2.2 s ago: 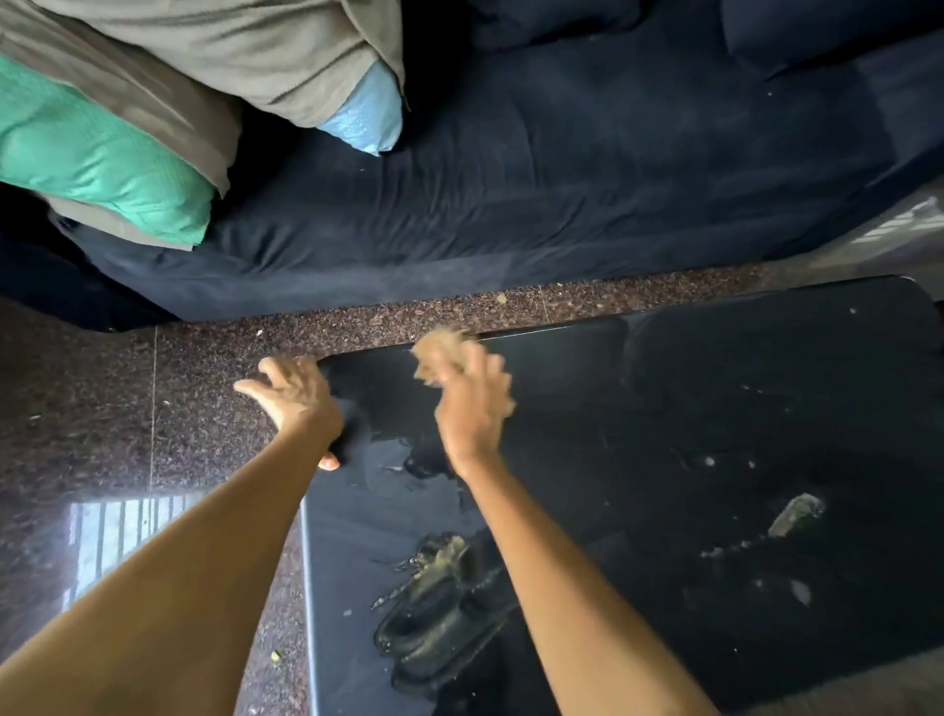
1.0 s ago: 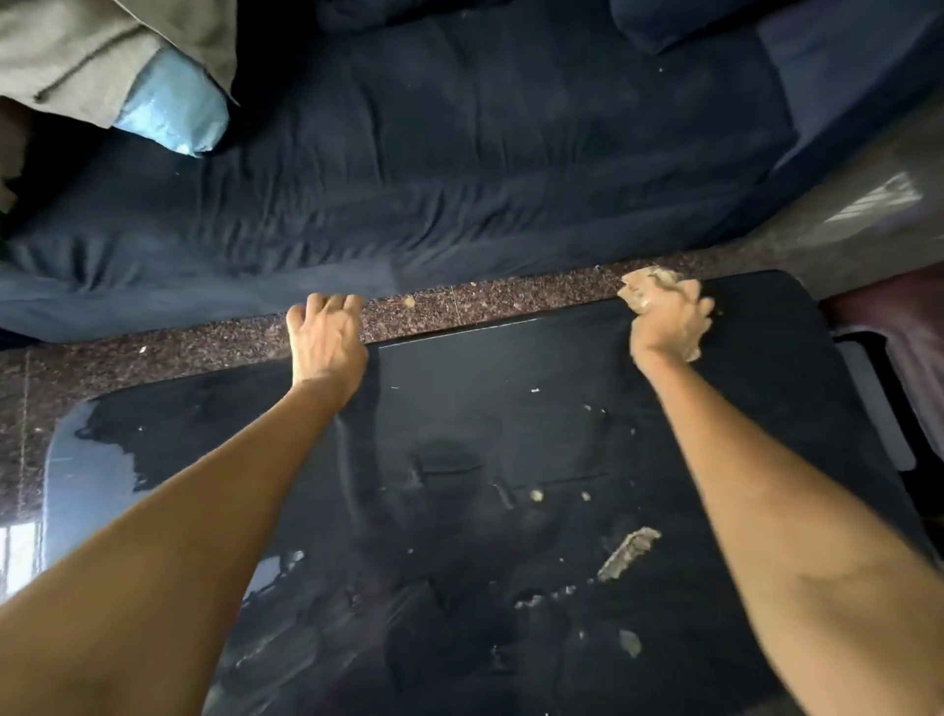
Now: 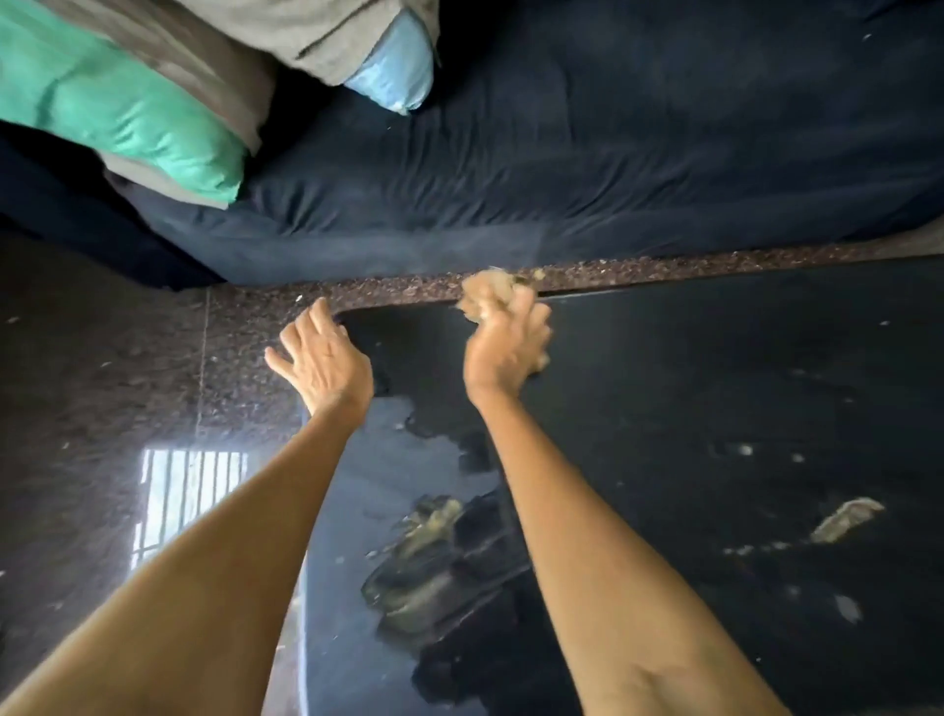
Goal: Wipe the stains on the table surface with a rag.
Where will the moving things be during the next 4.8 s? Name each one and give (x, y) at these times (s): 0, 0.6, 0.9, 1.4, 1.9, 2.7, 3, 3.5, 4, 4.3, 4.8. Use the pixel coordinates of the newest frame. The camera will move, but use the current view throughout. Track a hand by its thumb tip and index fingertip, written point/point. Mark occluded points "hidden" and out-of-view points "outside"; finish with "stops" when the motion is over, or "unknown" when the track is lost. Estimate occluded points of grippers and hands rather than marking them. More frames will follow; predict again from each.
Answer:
tan cleaning rag: (494, 295) (476, 342) (266, 395) (369, 424) (574, 479) (426, 606) (299, 548) (528, 659) (432, 681) (409, 674) (717, 692)
left hand: (330, 340)/(318, 309) (268, 397)/(281, 407) (197, 413)/(217, 424) (241, 437)/(257, 436) (263, 493)/(274, 499) (247, 569)/(262, 566) (204, 561)/(223, 557) (249, 582)/(262, 577) (276, 578)/(280, 551) (306, 574)/(299, 539) (418, 583)/(414, 556)
right hand: (491, 312)/(493, 292) (471, 375)/(477, 333) (275, 422)/(250, 399) (366, 438)/(385, 426) (578, 528)/(577, 472) (414, 657)/(420, 602) (295, 588)/(279, 541) outside/(517, 659) outside/(421, 695) outside/(401, 662) outside/(706, 686)

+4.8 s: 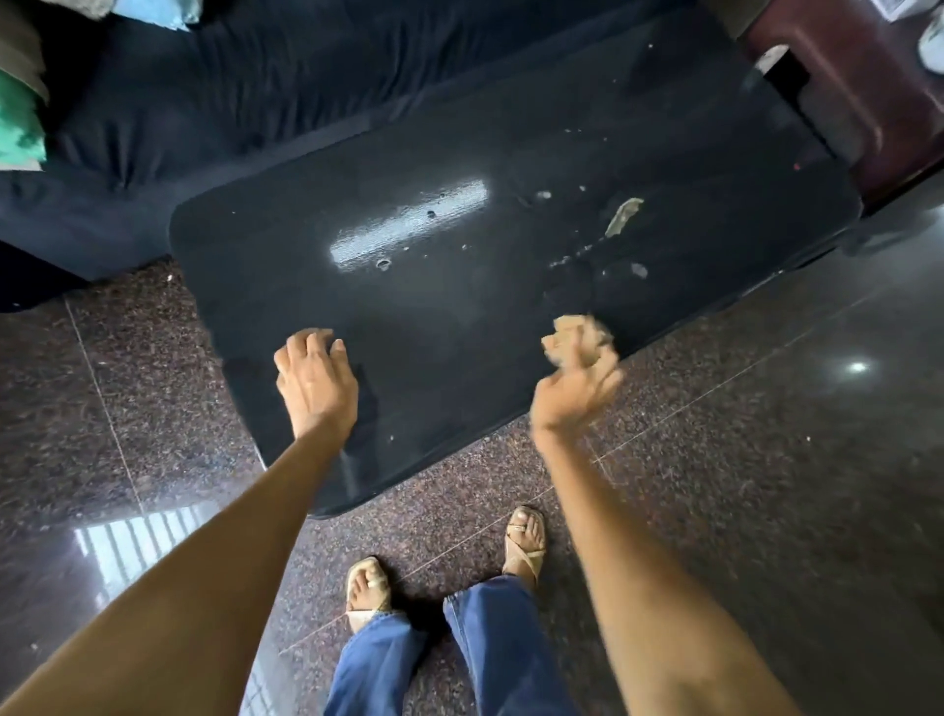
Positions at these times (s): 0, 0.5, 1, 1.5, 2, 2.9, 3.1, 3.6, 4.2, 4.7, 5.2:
tan cleaning rag: (577, 341) (625, 295) (323, 456) (369, 311) (567, 236) (691, 248) (597, 319) (730, 240) (801, 211) (848, 178) (809, 116)
left hand: (333, 343)/(328, 338) (385, 306)/(378, 305) (265, 336)/(265, 339) (199, 342)/(198, 343) (292, 313)/(275, 311) (510, 248)/(486, 248) (539, 237)/(514, 237) (553, 222)/(529, 222) (585, 192)/(560, 187) (613, 156)/(588, 155) (640, 101)/(613, 107)
right hand: (560, 384)/(570, 342) (630, 333)/(620, 290) (326, 464)/(312, 460) (373, 312)/(383, 313) (575, 261)/(559, 234) (684, 279)/(690, 260) (626, 340)/(592, 325) (722, 257)/(718, 252) (799, 231)/(816, 228) (843, 191)/(862, 195) (807, 133)/(816, 107)

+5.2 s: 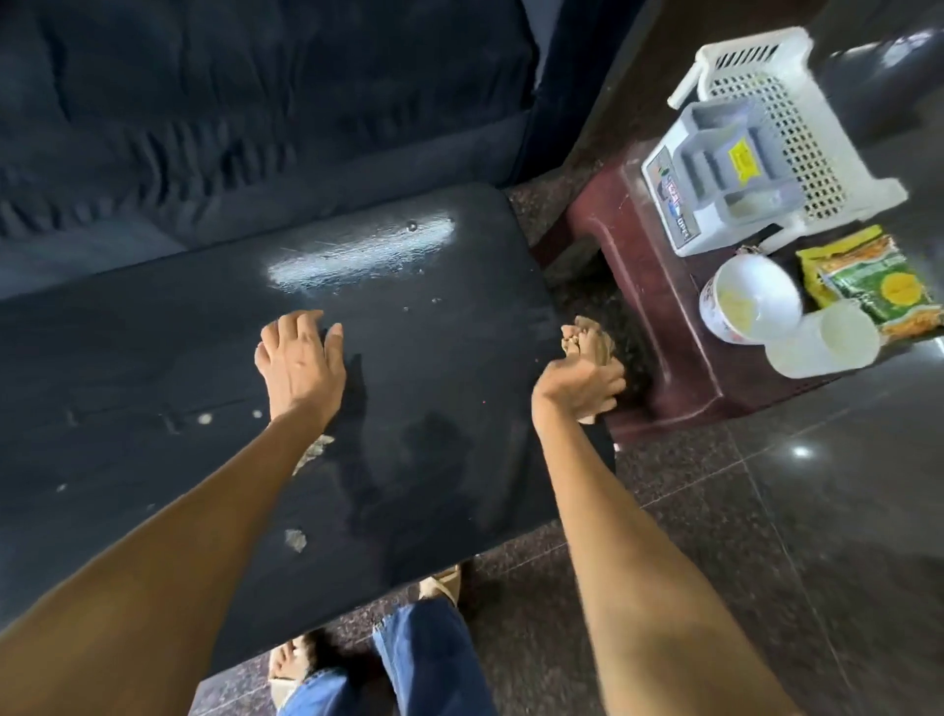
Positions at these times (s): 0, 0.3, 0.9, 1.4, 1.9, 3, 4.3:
tan cleaning rag: (587, 344) (478, 336) (500, 226) (271, 243) (389, 228) (420, 398) (202, 580)
left hand: (332, 327)/(316, 318) (357, 303)/(340, 296) (296, 280)/(281, 273) (209, 273)/(189, 264) (236, 266)/(218, 254) (289, 355)/(267, 338) (150, 498)/(133, 473)
right hand: (581, 364)/(598, 333) (503, 367)/(473, 336) (505, 256)/(494, 219) (311, 263)/(274, 249) (389, 247)/(409, 228) (434, 420)/(403, 395) (217, 633)/(169, 599)

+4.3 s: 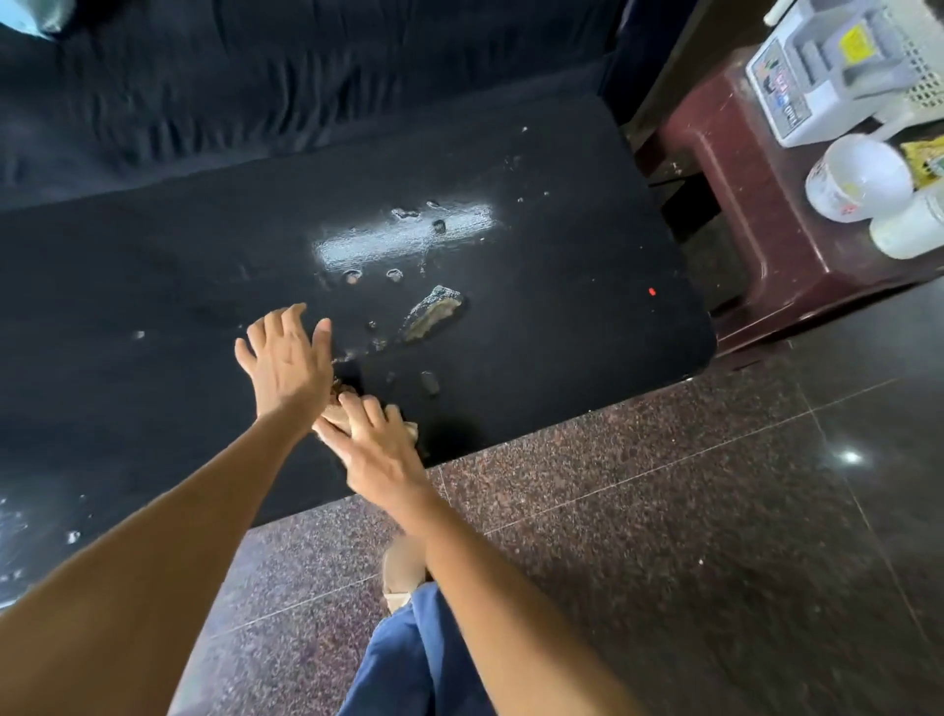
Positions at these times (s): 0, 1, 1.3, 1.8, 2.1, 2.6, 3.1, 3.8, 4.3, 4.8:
tan cleaning rag: (348, 410) (297, 403) (348, 388) (278, 394) (333, 390) (96, 445) outside outside outside (277, 353)
left hand: (319, 322)/(300, 308) (92, 388)/(83, 371) (6, 415)/outside outside outside outside outside outside outside outside
right hand: (359, 458)/(323, 422) (336, 433)/(276, 405) (332, 436)/(329, 390) (307, 440)/(264, 408) (319, 432)/(325, 396) (139, 465)/(76, 451) outside outside outside (254, 385)/(283, 361)

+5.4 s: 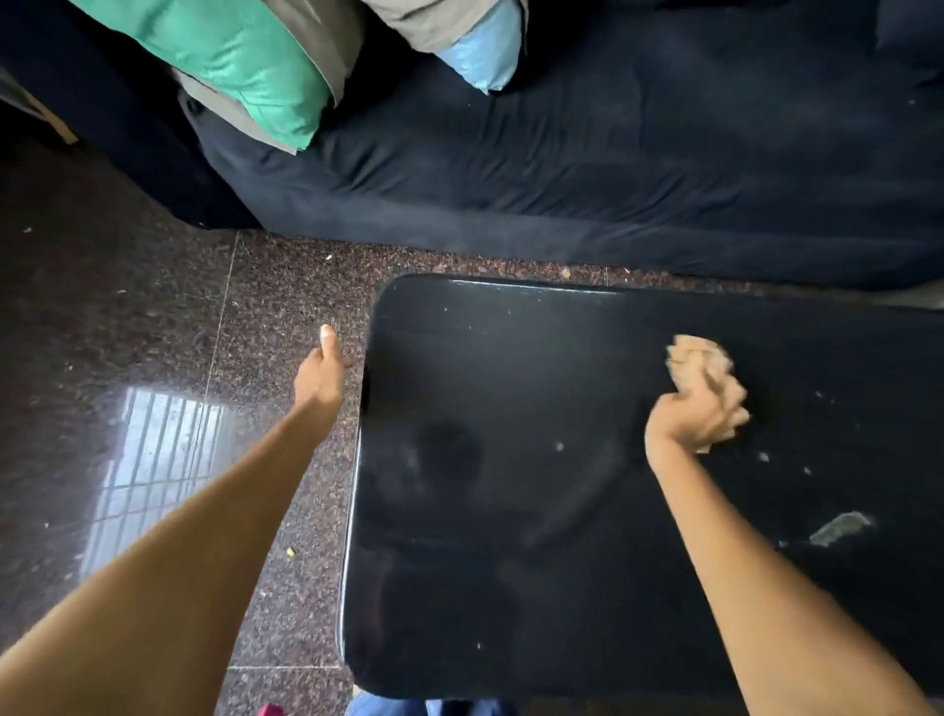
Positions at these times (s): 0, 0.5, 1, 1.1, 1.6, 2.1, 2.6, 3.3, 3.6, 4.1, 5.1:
tan cleaning rag: (699, 363) (359, 329) (349, 507) (344, 582) (330, 618) (449, 546) (531, 571) (373, 599) (471, 589) (340, 639) (243, 703)
left hand: (322, 322)/(347, 351) (283, 330)/(310, 355) (279, 430)/(309, 444) (256, 454)/(284, 466) (308, 475)/(313, 477) (324, 458)/(322, 460) (301, 441)/(307, 445) (259, 474)/(281, 479) (246, 464)/(273, 471) (213, 468)/(246, 473) (196, 461)/(235, 474)
right hand: (689, 398)/(697, 365) (395, 356)/(356, 336) (365, 555)/(335, 507) (377, 619)/(333, 585) (338, 658)/(302, 630) (420, 569)/(453, 538) (515, 634)/(525, 567) (368, 647)/(355, 591) (467, 657)/(465, 585) (362, 673)/(350, 620) outside/(251, 680)

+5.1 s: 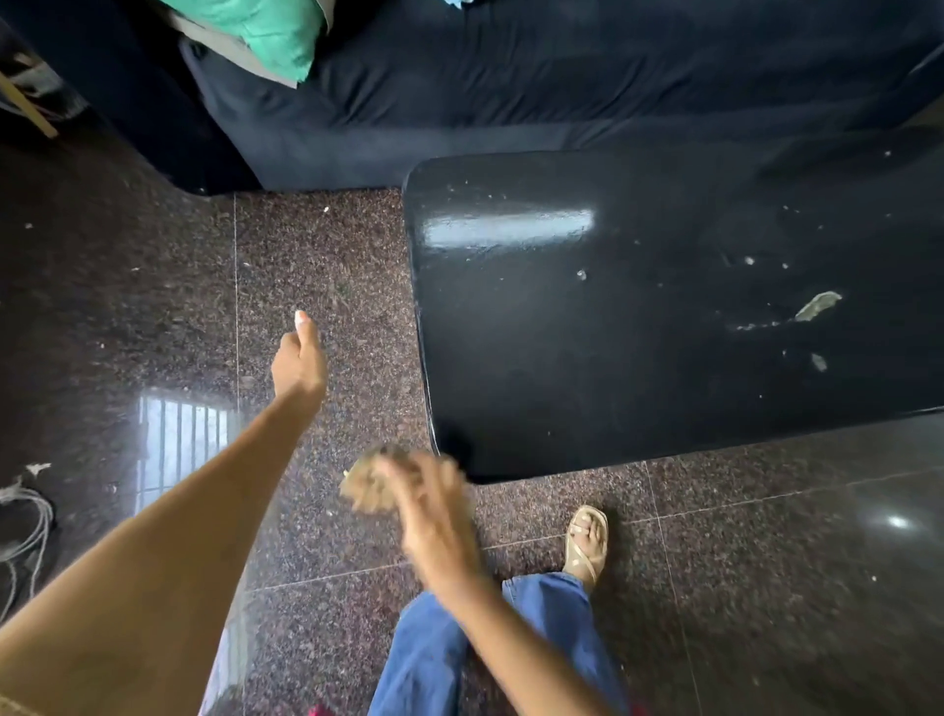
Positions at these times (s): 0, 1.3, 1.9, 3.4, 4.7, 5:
tan cleaning rag: (376, 481) (451, 399) (557, 324) (506, 170) (431, 376) (402, 497)
left hand: (294, 310)/(318, 339) (346, 317)/(358, 340) (369, 277)/(377, 302) (341, 246)/(375, 268) (303, 292)/(328, 315) (293, 330)/(320, 354)
right hand: (405, 492)/(379, 462) (462, 421)/(468, 384) (555, 350)/(575, 321) (512, 203)/(521, 170) (456, 393)/(427, 363) (417, 514)/(396, 493)

